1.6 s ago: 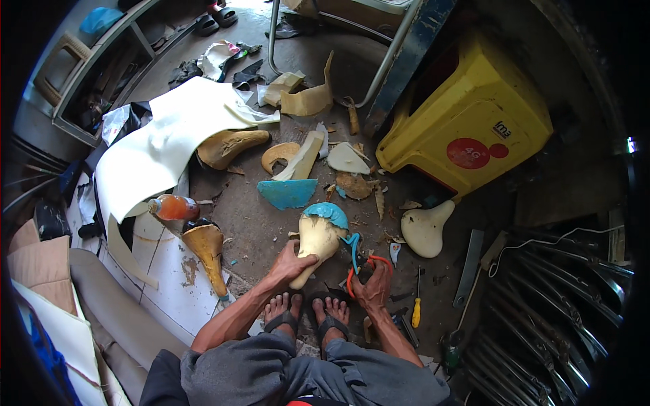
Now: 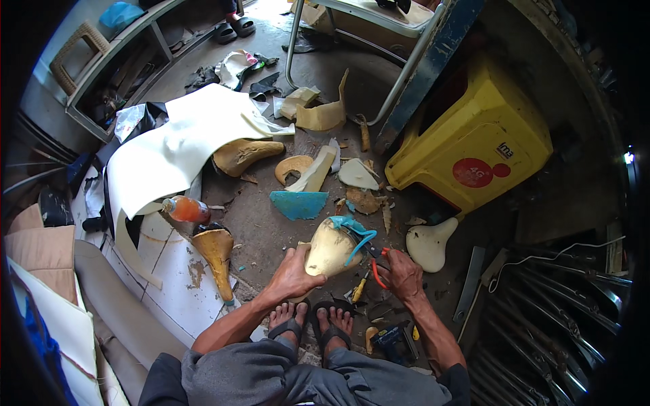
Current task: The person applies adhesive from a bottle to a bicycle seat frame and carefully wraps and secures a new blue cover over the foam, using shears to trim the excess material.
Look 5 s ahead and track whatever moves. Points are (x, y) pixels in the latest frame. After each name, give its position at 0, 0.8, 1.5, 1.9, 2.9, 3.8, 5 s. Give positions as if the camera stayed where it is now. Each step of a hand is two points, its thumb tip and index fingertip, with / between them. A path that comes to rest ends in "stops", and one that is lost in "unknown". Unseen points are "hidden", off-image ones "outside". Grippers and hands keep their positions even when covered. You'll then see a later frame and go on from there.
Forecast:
cream bicycle saddle with blue foam patch: (334, 245) (336, 239) (341, 249) (342, 253) (306, 257) (319, 258) (323, 255)
orange-handled shears: (377, 262) (383, 268) (377, 279) stops
thin blue foam strip: (362, 242) (381, 239) (360, 279) (360, 279) hidden (354, 267) (332, 268)
left hand: (323, 279)/(308, 246) (321, 278)/(309, 241) (327, 288)/(318, 247) (329, 288)/(320, 247) (315, 280)/(297, 274) (321, 290)/(299, 272) (334, 279)/(335, 268)
right hand: (374, 275)/(387, 256) (383, 272)/(393, 264) (366, 214)/(370, 223) (361, 220)/(374, 207) (336, 256)/(341, 246) (363, 269)/(368, 267) (358, 268)/(356, 267)

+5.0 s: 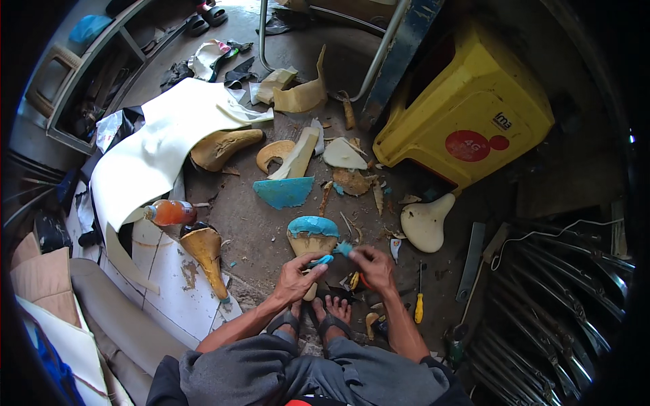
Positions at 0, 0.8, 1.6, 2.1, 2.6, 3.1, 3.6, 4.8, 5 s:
plastic bottle of orange adhesive: (171, 212) (171, 212) (171, 212) (171, 212) (171, 212) (174, 212) (239, 223) (282, 259) (309, 271)
thin blue foam strip: (323, 260) (225, 80) hidden hidden hidden hidden hidden hidden hidden
left hand: (328, 268)/(330, 257) (282, 184)/(270, 160) (327, 246)/(328, 246) (267, 223)/(266, 230) (188, 239)/(180, 234) (294, 295)/(278, 293) (246, 223)/(228, 207) (290, 267)/(275, 250) (308, 284)/(298, 262)
right hand: (354, 254)/(353, 253) (346, 268)/(340, 253) (328, 280)/(332, 250) (313, 293)/(319, 251) (322, 291)/(322, 282) (339, 273)/(342, 276) (330, 273)/(330, 253) (348, 249)/(352, 231) (338, 250)/(352, 230)

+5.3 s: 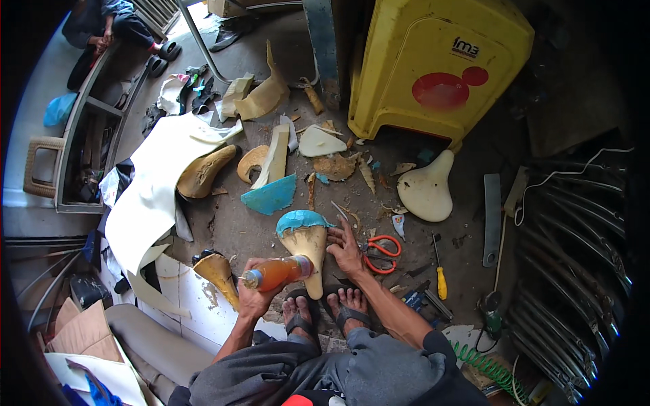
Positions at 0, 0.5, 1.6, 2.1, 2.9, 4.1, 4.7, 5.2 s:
cream bicycle saddle with blue foam patch: (305, 239) (300, 250) (283, 261) (287, 261) (289, 261) (289, 261) (291, 260) (282, 262)
orange-handled shears: (375, 252) (375, 252) (375, 252) (375, 252) (375, 252) (364, 253) (301, 248) (301, 235)
plastic bottle of orange adhesive: (276, 273) (271, 279) (267, 285) (268, 284) (251, 278) (218, 221) stops
left hand: (289, 283)/(272, 264) (279, 291)/(265, 271) (284, 290)/(270, 273) (285, 290)/(270, 273) (267, 282)/(249, 269) (232, 226)/(202, 226) (313, 272)/(284, 263) (302, 271)/(276, 262)
right hand: (329, 248)/(340, 218) (321, 257)/(329, 222) (306, 264)/(290, 247) (312, 257)/(290, 238) (325, 257)/(306, 237) (379, 262)/(380, 235) (327, 251)/(304, 238) (332, 234)/(311, 217)

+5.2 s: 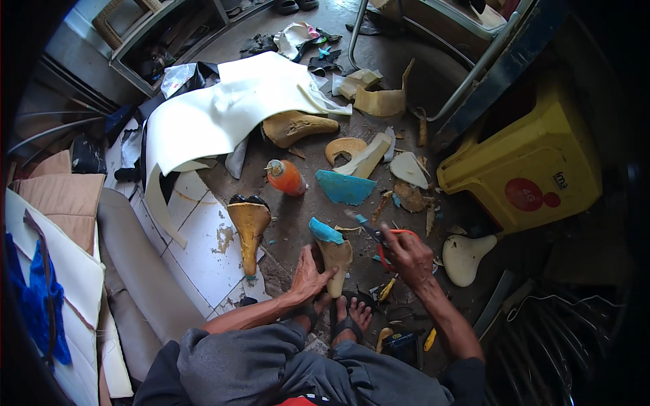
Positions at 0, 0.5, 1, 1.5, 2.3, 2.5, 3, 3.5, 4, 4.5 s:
cream bicycle saddle with blue foam patch: (334, 251) (337, 253) (337, 254) (340, 254) (349, 249) (349, 249) (349, 249) (349, 249) (349, 249) (340, 254)
orange-handled shears: (382, 239) (389, 276) (369, 252) (403, 260) (409, 262) stops
small blue foam scrap: hidden hidden hidden hidden hidden hidden (391, 249) (374, 246) (372, 247) (350, 235)
left hand: (334, 267)/(312, 245) (332, 239)/(331, 224) (319, 227)/(326, 219) (332, 242)/(326, 225) (313, 234)/(308, 215) (312, 230)/(308, 212) (379, 248)/(377, 230) (367, 245)/(365, 245) (357, 260)/(363, 248) (322, 226)/(323, 217)
right hand: (387, 251)/(385, 228) (389, 279)/(405, 252) (372, 261)/(364, 240) (403, 274)/(420, 251) (474, 237)/(478, 232) (469, 236)/(475, 231) (390, 257)/(404, 241) (394, 252)/(398, 239) (386, 252)/(387, 237) (360, 238)/(360, 229)

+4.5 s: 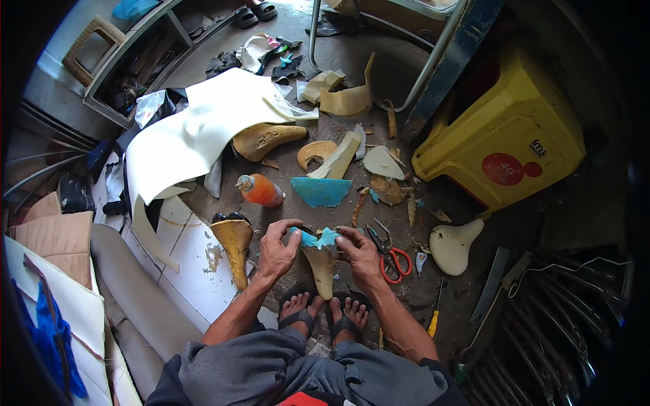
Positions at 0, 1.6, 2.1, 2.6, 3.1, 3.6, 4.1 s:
cream bicycle saddle with blue foam patch: (318, 258) (316, 260) (314, 260) (315, 259) (316, 258) (317, 262) (323, 212)
orange-handled shears: (390, 257) (383, 250) (375, 263) (340, 263) (348, 256) (374, 260) (352, 261)
small blue foam scrap: (327, 238) (311, 240) (309, 244) (308, 242) (313, 236) (316, 247) (333, 229)
left hand: (298, 233)/(298, 224) (317, 245)/(307, 231) (306, 249)/(301, 234) (307, 251)/(301, 229) (309, 250)/(303, 228) (312, 241)/(303, 236) (318, 232)/(318, 237)
right hand: (338, 239)/(337, 229) (376, 254)/(384, 242) (374, 281)/(379, 266) (339, 279)/(345, 259) (347, 269)/(359, 253) (366, 270)/(378, 262) (345, 274)/(365, 257)

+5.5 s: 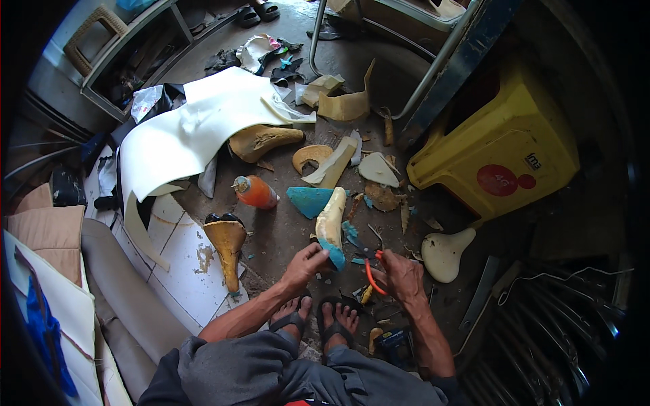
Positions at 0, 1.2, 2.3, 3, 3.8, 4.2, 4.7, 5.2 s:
cream bicycle saddle with blue foam patch: (330, 225) (331, 271) (335, 266) (335, 266) (354, 247) (403, 228) (418, 235) (418, 235)
orange-handled shears: (371, 261) (390, 272) (390, 272) (390, 272) (390, 272) (390, 272) (390, 272) hidden
yellow-brown saddle with black base: (225, 241) (225, 241) (225, 241) (225, 241) (227, 238) (226, 237) (258, 259) (274, 254)
half-round blue foam sheet: (306, 200) (306, 200) (306, 200) (306, 200) (306, 200) (306, 200) (306, 200) (324, 227)
left hand: (325, 250)/(330, 253) (317, 283)/(310, 276) (323, 267)/(323, 262) (333, 282)/(333, 277) (240, 256)/(208, 248) (243, 264)/(216, 247) (263, 285)/(236, 262) (277, 279)/(252, 255)
right hand: (371, 277)/(383, 260) (339, 290)/(360, 272) (330, 289)/(327, 266) (366, 269)/(362, 256) (359, 275)/(351, 250) (409, 260)/(417, 233) (339, 239)/(340, 216) (341, 219)/(339, 200)

